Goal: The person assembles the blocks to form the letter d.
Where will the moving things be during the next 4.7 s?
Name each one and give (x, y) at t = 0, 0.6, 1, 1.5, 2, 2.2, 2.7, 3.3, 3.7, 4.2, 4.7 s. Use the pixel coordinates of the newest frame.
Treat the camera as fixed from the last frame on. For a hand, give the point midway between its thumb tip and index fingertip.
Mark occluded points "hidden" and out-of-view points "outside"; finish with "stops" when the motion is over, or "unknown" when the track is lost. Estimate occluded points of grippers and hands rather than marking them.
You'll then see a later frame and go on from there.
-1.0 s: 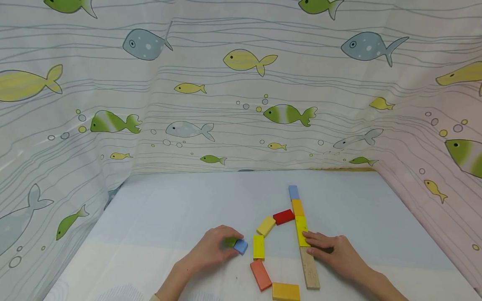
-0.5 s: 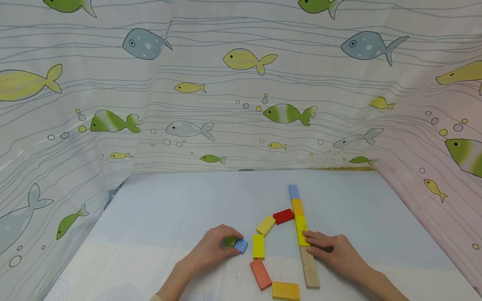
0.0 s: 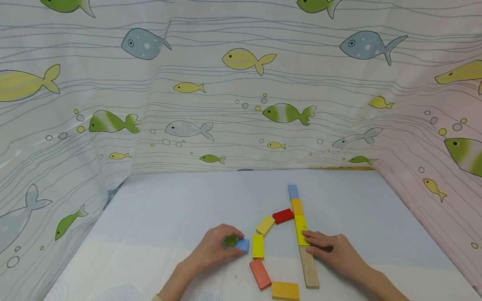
small blue square block: (242, 245) (277, 267) (301, 291) (307, 296) stops
left hand: (239, 247) (277, 270) (299, 293) outside outside outside outside (302, 300) (301, 300) (283, 277) (238, 238)

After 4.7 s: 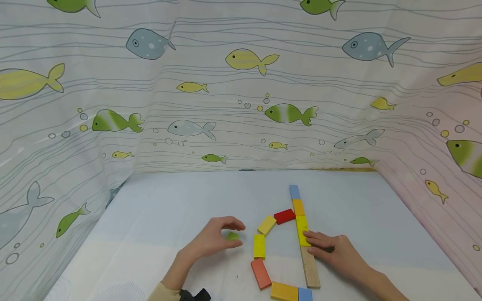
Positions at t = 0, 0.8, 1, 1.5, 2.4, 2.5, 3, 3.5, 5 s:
small green square block: (233, 237) (233, 239) (233, 239) (234, 237) (259, 244) (269, 252) (317, 293) stops
left hand: (240, 238) (231, 240) (231, 240) (231, 240) (257, 249) (269, 255) (318, 298) outside outside

